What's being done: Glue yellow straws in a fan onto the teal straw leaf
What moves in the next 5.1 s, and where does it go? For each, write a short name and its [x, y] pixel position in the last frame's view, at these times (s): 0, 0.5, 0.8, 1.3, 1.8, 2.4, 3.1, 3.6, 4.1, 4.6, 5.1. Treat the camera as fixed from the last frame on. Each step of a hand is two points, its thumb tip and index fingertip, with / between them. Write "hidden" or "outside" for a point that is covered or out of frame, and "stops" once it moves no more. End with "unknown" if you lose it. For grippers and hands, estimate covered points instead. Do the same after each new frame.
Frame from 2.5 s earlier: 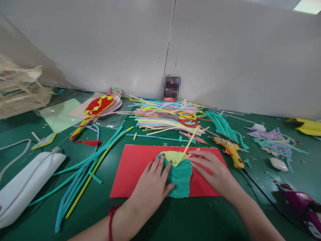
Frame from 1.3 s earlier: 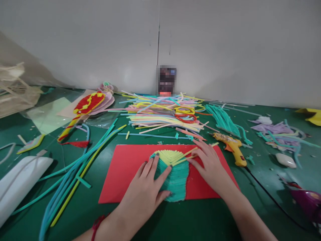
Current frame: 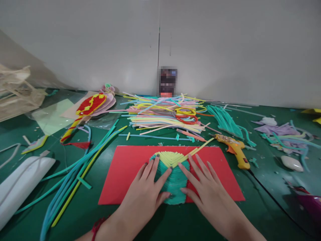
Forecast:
yellow hot glue gun: [236, 147] [236, 147] [236, 147] [236, 147] [236, 147] [236, 146] [202, 151] [197, 155] [198, 153] [201, 150] [226, 140]
left hand: [167, 190]/[171, 169] [167, 189]/[171, 169] [168, 189]/[171, 169] [168, 188]/[172, 167] [168, 186]/[170, 164] [167, 186]/[170, 165] [155, 167]/[159, 166] [159, 177]/[167, 174] unknown
right hand: [181, 188]/[178, 164] [183, 188]/[178, 166] [183, 186]/[178, 165] [179, 188]/[174, 163] [204, 159]/[198, 153] [236, 150]/[238, 158] [211, 162]/[206, 151] [206, 166]/[200, 154] [207, 165]/[202, 153] [209, 161]/[204, 150] [222, 151]/[221, 149]

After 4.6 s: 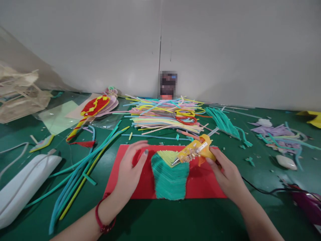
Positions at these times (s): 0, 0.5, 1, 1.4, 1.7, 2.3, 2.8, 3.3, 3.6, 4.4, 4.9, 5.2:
yellow hot glue gun: [200, 149] [222, 139] [216, 145] [212, 146] [211, 145] [202, 147] [218, 143] [200, 155] stops
long bent pale yellow straw: [190, 152] [190, 152] [190, 152] [190, 152] [190, 152] [182, 155] [158, 128] stops
left hand: [146, 152]/[147, 145] [159, 168]/[159, 149] [156, 161]/[157, 147] [154, 159]/[155, 146] [158, 161]/[162, 157] [167, 166]/[167, 167] [152, 154]/[154, 148] [165, 172]/[166, 153] stops
right hand: [207, 159]/[203, 149] [219, 149]/[219, 148] [212, 150]/[210, 155] [209, 151]/[211, 157] [208, 152]/[213, 158] [200, 154]/[205, 160] [211, 150]/[215, 157] [197, 167]/[205, 161] [198, 168]/[203, 165] [202, 167]/[205, 164] [202, 168]/[205, 165] [204, 168]/[206, 167]

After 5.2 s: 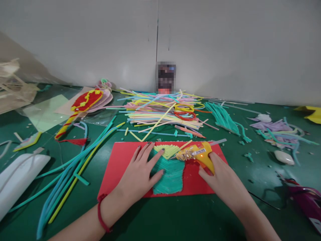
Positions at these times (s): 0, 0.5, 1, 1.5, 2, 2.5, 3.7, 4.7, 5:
yellow hot glue gun: [200, 153] [203, 152] [206, 150] [210, 149] [212, 148] [223, 143] [214, 143] [218, 142] [218, 142]
left hand: [161, 169]/[164, 151] [162, 169]/[164, 151] [162, 169]/[164, 151] [161, 169]/[164, 151] [162, 169]/[164, 151] [154, 159]/[157, 145] [165, 161]/[166, 162] [160, 145]/[160, 147] [125, 129]/[126, 131]
right hand: [202, 165]/[205, 165] [205, 165]/[208, 163] [209, 163]/[210, 161] [212, 162]/[214, 161] [214, 162]/[216, 160] [214, 155]/[222, 156] [204, 154]/[210, 154] [208, 152]/[212, 151] [208, 153]/[211, 151]

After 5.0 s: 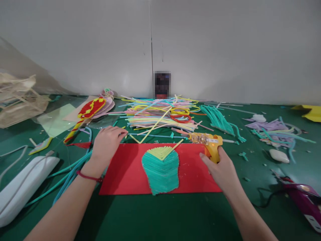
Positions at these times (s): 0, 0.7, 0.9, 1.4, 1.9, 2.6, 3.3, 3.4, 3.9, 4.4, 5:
yellow hot glue gun: [210, 142] [209, 142] [209, 143] [208, 143] [207, 143] [207, 142] [191, 151] [186, 154] [179, 156] [186, 148] [198, 145]
teal straw leaf with yellow fan: [161, 169] [161, 169] [161, 169] [161, 169] [161, 169] [161, 169] [161, 169] [161, 169] [161, 169] [162, 169] [171, 173]
short pale yellow straw offcut: [126, 135] [124, 135] [124, 135] [122, 138] [124, 139] [125, 141] [124, 144] [123, 144] [121, 143] stops
left hand: [126, 133]/[126, 135] [117, 135]/[120, 137] [118, 136]/[119, 140] [116, 137]/[120, 132] [117, 137]/[119, 139] [117, 140]/[120, 139] [121, 137]/[119, 144] [122, 137]/[119, 143] [116, 137]/[121, 133] [145, 153]/[144, 156] [156, 160]/[158, 146]
right hand: [201, 152]/[205, 151] [200, 152]/[204, 151] [199, 153]/[205, 153] [199, 153]/[204, 152] [198, 153]/[204, 153] [197, 154]/[205, 156] [186, 161]/[195, 161] [181, 165]/[189, 163] [177, 166]/[184, 164] [179, 159]/[189, 159] [186, 156]/[194, 153]

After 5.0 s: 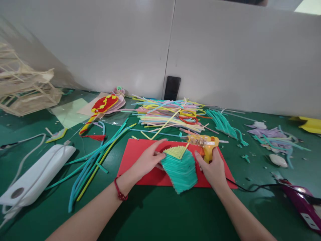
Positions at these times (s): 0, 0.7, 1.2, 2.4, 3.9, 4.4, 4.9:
yellow hot glue gun: [207, 143] [193, 149] [192, 149] [193, 149] [198, 149] [200, 148] [201, 147]
teal straw leaf with yellow fan: [180, 168] [179, 166] [179, 165] [177, 163] [172, 157] [171, 156] [171, 154]
left hand: [169, 154]/[169, 142] [171, 155]/[170, 143] [171, 157]/[170, 144] [168, 155]/[168, 142] [161, 148]/[159, 136] [160, 148]/[158, 135] [160, 147]/[157, 134]
right hand: [195, 152]/[202, 151] [192, 159]/[196, 158] [191, 159]/[194, 158] [192, 160]/[196, 159] [196, 159]/[199, 159] [197, 158]/[200, 158] [199, 158]/[202, 158]

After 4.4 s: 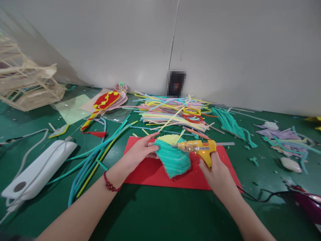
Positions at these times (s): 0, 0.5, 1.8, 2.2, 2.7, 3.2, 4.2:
yellow hot glue gun: [204, 148] [205, 148] [226, 143] stops
teal straw leaf with yellow fan: [173, 155] [173, 154] [171, 169] stops
long bent pale yellow straw: [169, 122] [169, 122] [169, 122] [169, 122] [167, 116] [202, 140] [195, 149]
left hand: [161, 147]/[160, 133] [161, 146]/[159, 132] [149, 138]/[152, 137] [144, 138]/[147, 139] [139, 133]/[135, 137] [152, 136]/[155, 135] [160, 149]/[163, 150]
right hand: [200, 159]/[204, 159] [202, 159]/[205, 159] [231, 144]/[234, 146] [167, 136]/[161, 136] [170, 115]/[164, 118] [194, 154]/[183, 153] [187, 160]/[180, 160]

